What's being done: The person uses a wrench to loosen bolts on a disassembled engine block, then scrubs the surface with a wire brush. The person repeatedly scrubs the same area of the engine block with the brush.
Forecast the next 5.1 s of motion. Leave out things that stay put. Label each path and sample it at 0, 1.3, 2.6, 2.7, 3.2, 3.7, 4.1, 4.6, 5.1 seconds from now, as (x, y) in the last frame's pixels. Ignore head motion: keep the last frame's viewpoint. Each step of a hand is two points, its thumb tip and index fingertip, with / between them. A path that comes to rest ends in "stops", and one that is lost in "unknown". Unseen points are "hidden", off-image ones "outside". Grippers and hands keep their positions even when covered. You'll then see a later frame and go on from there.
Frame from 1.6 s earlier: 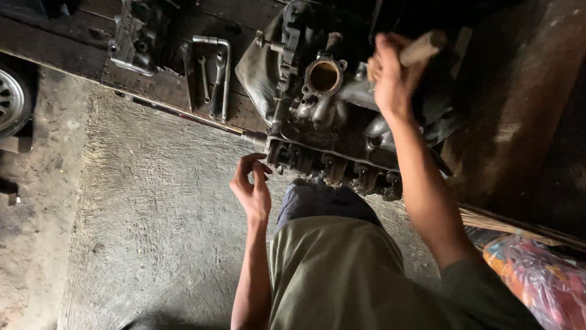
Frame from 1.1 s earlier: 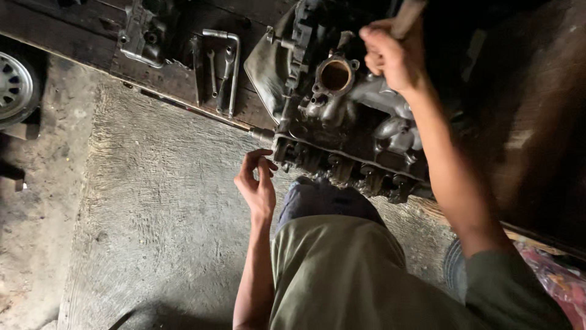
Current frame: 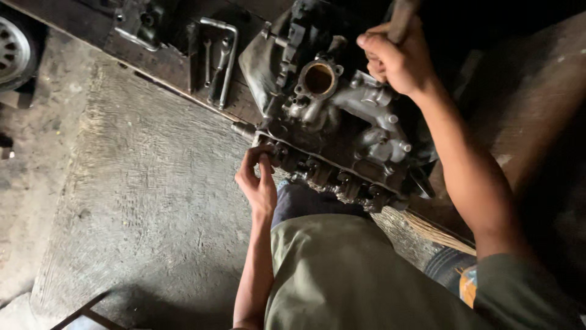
wooden-handled tool: (397, 29) (414, 55) (401, 28) (401, 32) (455, 39) (431, 36) (417, 74) (409, 76) (428, 96)
left hand: (263, 154)/(271, 148) (257, 161)/(264, 155) (255, 167)/(262, 159) (254, 167)/(261, 160) (254, 164)/(262, 157) (268, 153)/(274, 145) stops
right hand: (361, 42)/(384, 67) (373, 55)/(394, 83) (382, 33)/(405, 57) (386, 36)/(411, 58) (411, 38)/(431, 62) (395, 39)/(411, 63) (386, 61)/(399, 83) (380, 70)/(390, 90) (398, 74)/(407, 93)

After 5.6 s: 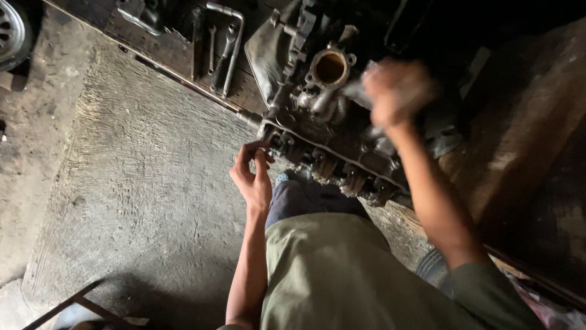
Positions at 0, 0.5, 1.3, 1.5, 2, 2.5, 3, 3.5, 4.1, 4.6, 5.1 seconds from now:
wooden-handled tool: (407, 92) (463, 77) (412, 59) (402, 68) (400, 47) (441, 11) (420, 12) (413, 13) (442, 10) (407, 11) (393, 48)
left hand: (259, 151)/(266, 144) (260, 148)/(266, 142) (254, 149)/(261, 145) (254, 149)/(262, 142) (247, 145)/(256, 137) (245, 148)/(253, 141) (243, 146)/(251, 139) (238, 149)/(247, 141) (246, 145)/(255, 137) (259, 139)/(265, 132) (256, 143)/(264, 136)
right hand: (399, 65)/(393, 73) (423, 58)/(421, 80) (384, 35)/(393, 55) (371, 50)/(379, 75) (374, 42)/(379, 59) (401, 5)/(405, 24) outside/(409, 13) (393, 2)/(402, 13) outside/(426, 18) (369, 15)/(381, 47) (378, 25)/(388, 55)

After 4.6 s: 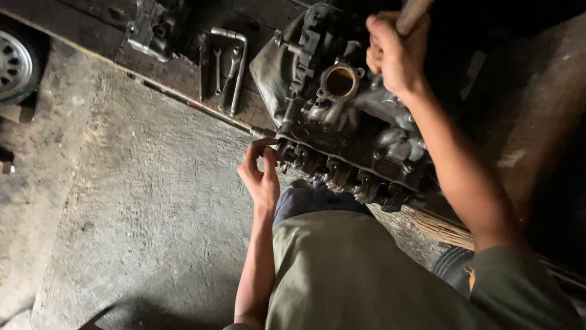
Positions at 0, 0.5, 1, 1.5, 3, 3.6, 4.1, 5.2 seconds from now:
wooden-handled tool: (406, 22) (394, 57) (425, 68) (459, 68) (395, 158) (447, 139) (489, 124) (399, 169)
left hand: (268, 148)/(273, 141) (265, 152)/(272, 145) (265, 152)/(272, 147) (268, 155)/(274, 151) (271, 151)/(274, 142) (276, 148)/(279, 141) stops
right hand: (370, 27)/(383, 56) (378, 35)/(389, 64) (393, 57)/(394, 75) (421, 68)/(420, 82) (367, 127)/(364, 126) (407, 127)/(404, 123) (452, 101)/(453, 114) (372, 147)/(383, 154)

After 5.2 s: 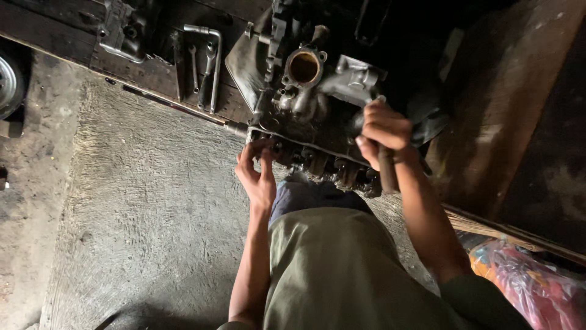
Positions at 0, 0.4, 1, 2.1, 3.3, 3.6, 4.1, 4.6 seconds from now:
wooden-handled tool: (385, 158) (367, 155) (442, 99) (425, 100) (422, 98) (430, 100) (430, 102) (425, 87)
left hand: (265, 150)/(269, 142) (266, 151)/(269, 145) (268, 153)/(271, 146) (273, 159)/(277, 153) (269, 162)/(274, 156) stops
right hand: (357, 138)/(369, 144) (349, 141)/(359, 141) (407, 93)/(414, 95) (397, 86)/(403, 87) (391, 95)/(399, 97) (391, 98)/(401, 99) (396, 96)/(405, 96) (395, 89)/(404, 95)

